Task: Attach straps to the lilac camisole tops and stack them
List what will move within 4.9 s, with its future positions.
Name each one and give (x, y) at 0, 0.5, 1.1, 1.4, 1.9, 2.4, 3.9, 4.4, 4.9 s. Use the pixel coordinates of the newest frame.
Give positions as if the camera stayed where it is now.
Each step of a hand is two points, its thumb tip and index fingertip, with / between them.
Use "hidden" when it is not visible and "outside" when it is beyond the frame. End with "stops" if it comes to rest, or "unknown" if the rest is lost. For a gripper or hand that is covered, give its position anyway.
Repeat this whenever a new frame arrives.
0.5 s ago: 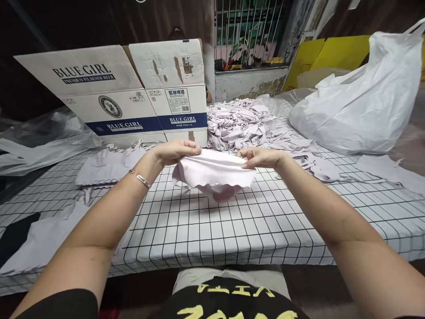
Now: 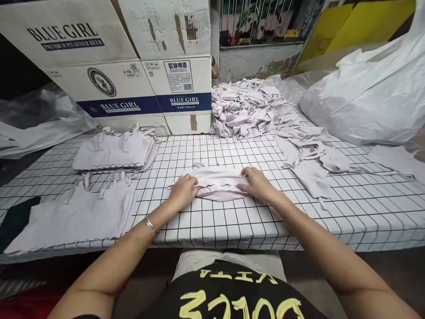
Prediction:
lilac camisole top: (218, 183) (220, 134) (228, 186) (229, 199) (229, 197) (230, 200) (226, 196) (224, 198) (223, 195)
left hand: (199, 188)/(197, 186) (178, 122)/(179, 120) (186, 203)/(192, 202) (194, 201)/(193, 203) (210, 159)/(208, 162) (216, 189)/(217, 183) (213, 172)/(218, 170) (212, 165)/(217, 161) (206, 159)/(211, 159)
right hand: (241, 187)/(242, 178) (264, 122)/(267, 120) (275, 196)/(272, 192) (269, 213)/(265, 199) (227, 232)/(219, 206) (205, 161)/(211, 159) (216, 186)/(212, 187) (211, 184)/(212, 188) (219, 195)/(217, 199)

